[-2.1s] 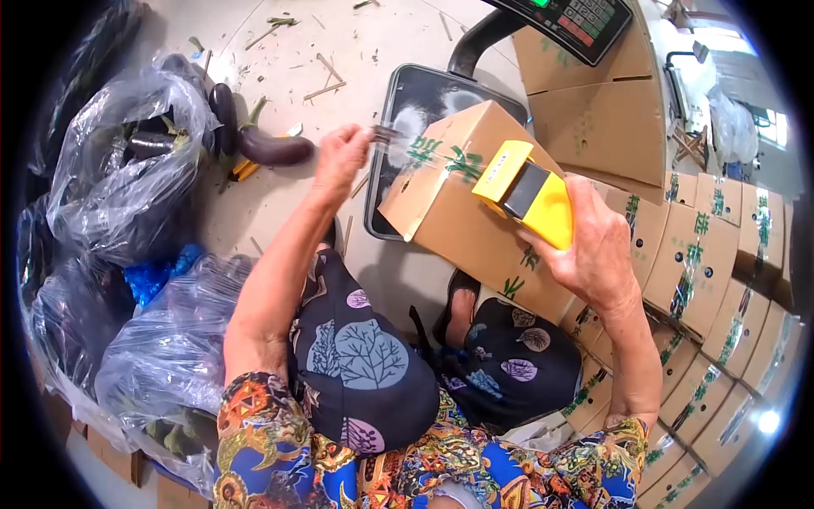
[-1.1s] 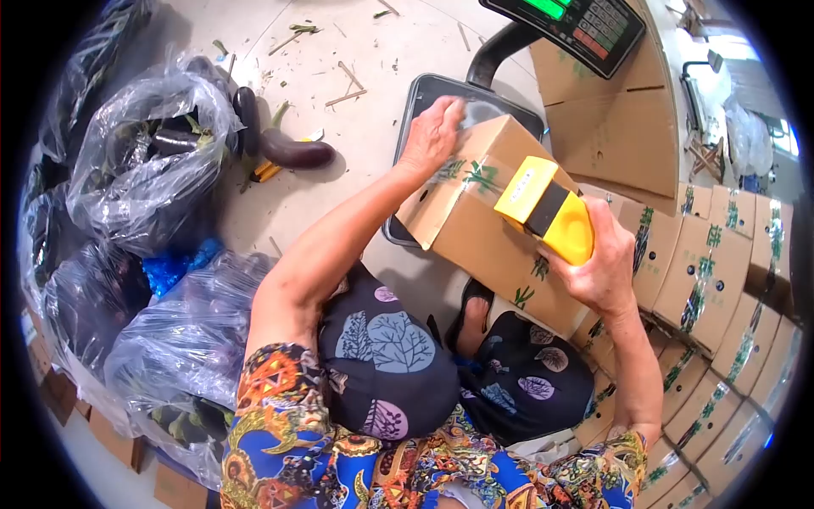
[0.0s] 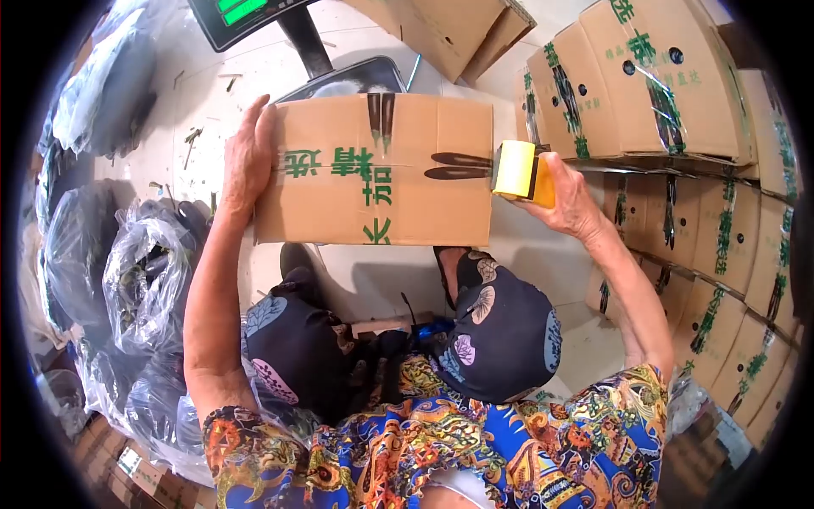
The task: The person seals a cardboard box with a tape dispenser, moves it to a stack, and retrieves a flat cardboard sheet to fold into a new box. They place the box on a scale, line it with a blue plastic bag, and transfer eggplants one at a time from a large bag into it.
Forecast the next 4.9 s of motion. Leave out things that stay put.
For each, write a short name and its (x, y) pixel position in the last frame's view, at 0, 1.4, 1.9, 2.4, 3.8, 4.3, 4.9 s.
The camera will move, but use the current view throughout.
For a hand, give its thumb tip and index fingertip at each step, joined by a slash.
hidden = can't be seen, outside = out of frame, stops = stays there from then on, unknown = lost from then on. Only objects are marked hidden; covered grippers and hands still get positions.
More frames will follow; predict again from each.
yellow tape dispenser: (524, 174) (511, 198) (497, 186) stops
taped cardboard box: (375, 169) (379, 185) (401, 193) (396, 188) (546, 334) (566, 352) (600, 354)
left hand: (267, 111)/(266, 98) (259, 119)/(282, 109) (343, 139)/(345, 91) (262, 224)/(270, 199) (561, 281)/(548, 264) (512, 276)/(512, 262) (507, 275)/(512, 259)
right hand: (521, 200)/(537, 163) (496, 160)/(514, 142) (440, 138)/(451, 96) (483, 137)/(455, 127) (560, 385)/(567, 391) (533, 329)/(571, 321) (572, 360)/(592, 339)

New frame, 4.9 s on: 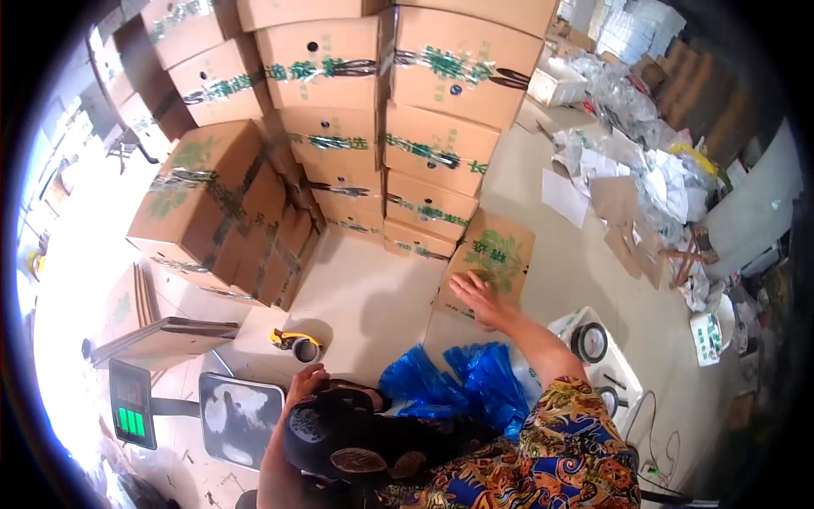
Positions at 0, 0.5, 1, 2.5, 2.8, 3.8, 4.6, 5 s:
taped cardboard box: (481, 13) (481, 13) (481, 13) (510, 267) (540, 270) (514, 233) (427, 280) hidden
foldable cardboard box: hidden hidden hidden hidden hidden hidden (146, 356) (160, 365)
left hand: (324, 379)/(323, 367) (317, 310)/(319, 291) (498, 17)/(470, 3) (498, 234)/(466, 199) (539, 216)/(523, 203) (479, 237)/(474, 227) (223, 429)/(225, 424) (240, 460)/(244, 452)
right hand: (477, 306)/(454, 283) (475, 208)/(491, 177) (489, 106)/(526, 91) (553, 234)/(535, 229) (567, 271)/(547, 274) (544, 247)/(527, 242) (180, 334)/(170, 302) (180, 353)/(177, 332)

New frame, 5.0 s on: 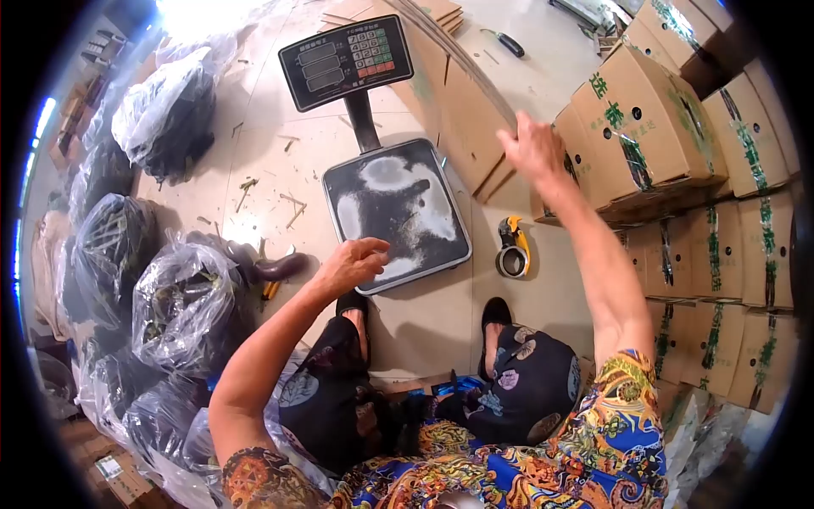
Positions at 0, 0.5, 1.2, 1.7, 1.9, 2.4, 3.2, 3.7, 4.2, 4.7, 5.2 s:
foldable cardboard box: (471, 108) (458, 109) (514, 123) (346, 430) (339, 350) (345, 308) (447, 267) (455, 305) (455, 371) (449, 359) (437, 334)
digital platform scale: (396, 214) (396, 214) (396, 214) (396, 214) (396, 214) (396, 214) (380, 304) (377, 335) (421, 347) stops
left hand: (384, 255)/(387, 248) (434, 134)/(407, 121) (405, 225)/(400, 198) (230, 291)/(241, 269) (229, 284)/(234, 255) (310, 217)/(298, 214) (378, 300)/(361, 276) (362, 305)/(366, 284) (354, 254)/(353, 229) (352, 250)/(343, 197) (303, 327)/(313, 254)
right hand: (496, 135)/(516, 123) (481, 125)/(484, 119) (576, 147)/(582, 137) (600, 439)/(628, 409) (484, 361)/(483, 342) (447, 341)/(458, 265) (521, 168)/(519, 146) (479, 196)/(505, 160) (475, 395)/(473, 359) (455, 395)/(453, 339) (538, 265)/(549, 253)

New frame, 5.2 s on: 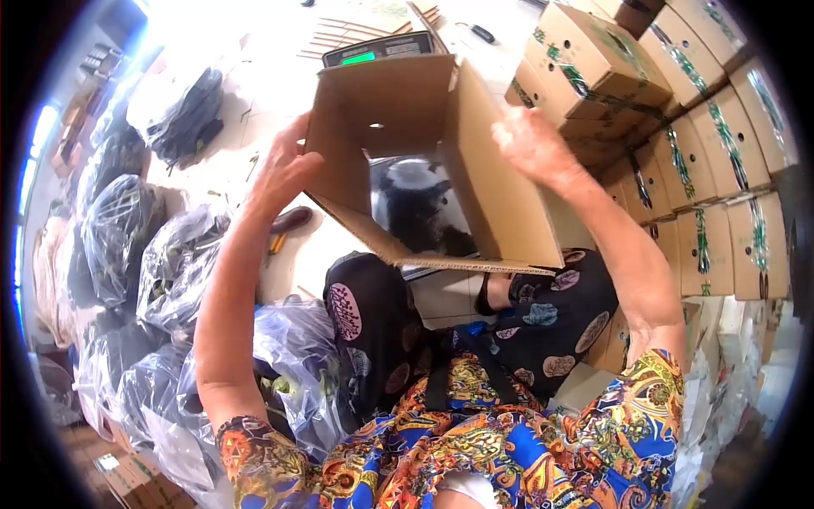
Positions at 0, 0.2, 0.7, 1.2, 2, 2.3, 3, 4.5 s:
foldable cardboard box: (426, 172) (430, 173) (460, 213) (482, 204) (467, 175) (466, 178) (449, 193) (449, 205)
left hand: (319, 157)/(331, 117) (324, 165)/(319, 125) (363, 173)/(352, 169) (419, 211)/(403, 201) (373, 160)/(368, 131) (378, 154)/(369, 133) (376, 134)/(380, 132) (399, 136)/(400, 133)
right hand: (498, 123)/(508, 123) (491, 134)/(502, 132) (455, 124)/(459, 119) (476, 131)/(476, 114) (443, 202)/(418, 176) (502, 135)/(514, 110) (524, 167)/(522, 139) (617, 182)/(607, 158)

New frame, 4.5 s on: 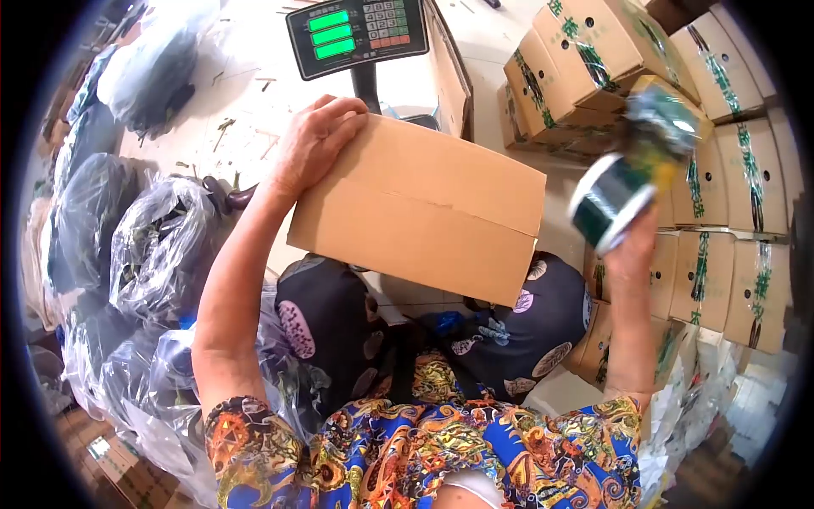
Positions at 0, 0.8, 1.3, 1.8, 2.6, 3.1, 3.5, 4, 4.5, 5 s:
yellow tape dispenser: (636, 165) (474, 153) (468, 163) (467, 164) (440, 168) (437, 170) (426, 165) (390, 172) (553, 244) (541, 248)
foldable cardboard box: (417, 207) (377, 218) (362, 220) (362, 220) (362, 220) (362, 220) (390, 211) (405, 208) (426, 206) (433, 205)
left hand: (360, 119)/(364, 113) (345, 112)/(348, 103) (346, 134)/(366, 150) (356, 146)/(367, 166) (277, 151)/(281, 161) (329, 164)/(330, 165) (338, 125)/(364, 126) (356, 124)/(342, 102) (348, 116)/(336, 97) (350, 114)/(336, 100)
right hand: (626, 203)/(618, 169) (443, 199)/(464, 147) (427, 211)/(441, 151) (422, 213)/(433, 150) (412, 206)/(425, 141) (407, 202)/(416, 145) (408, 201)/(415, 149) (421, 198)/(434, 151) (565, 278)/(584, 239) (544, 272)/(564, 241)

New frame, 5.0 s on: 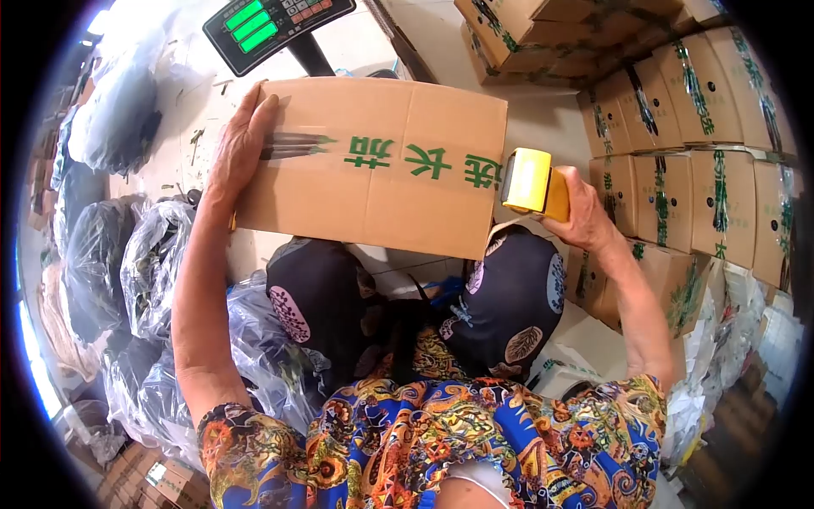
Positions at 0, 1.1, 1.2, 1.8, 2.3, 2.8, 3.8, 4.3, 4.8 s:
yellow tape dispenser: (537, 186) (519, 179) (515, 174) (521, 179) (526, 184) stops
taped cardboard box: hidden hidden hidden hidden hidden hidden (594, 267) (599, 269) (613, 268)
foldable cardboard box: (375, 165) (371, 165) (360, 167) (357, 228) (341, 234) (361, 235) (405, 225) stops
left hand: (271, 98)/(264, 86) (264, 100)/(258, 88) (249, 103)/(245, 96) (222, 179)/(234, 173) (288, 183)/(292, 167) (266, 204)/(281, 194) (287, 247)/(292, 240) (272, 249)/(275, 246) (313, 243)/(314, 239)
right hand: (536, 215)/(553, 175) (518, 186)/(522, 165) (496, 170)/(499, 146) (504, 117)/(485, 94) (395, 317)/(380, 305) (455, 147)/(441, 155) (566, 272)/(575, 265) (596, 284)/(597, 278) (584, 278)/(589, 277)

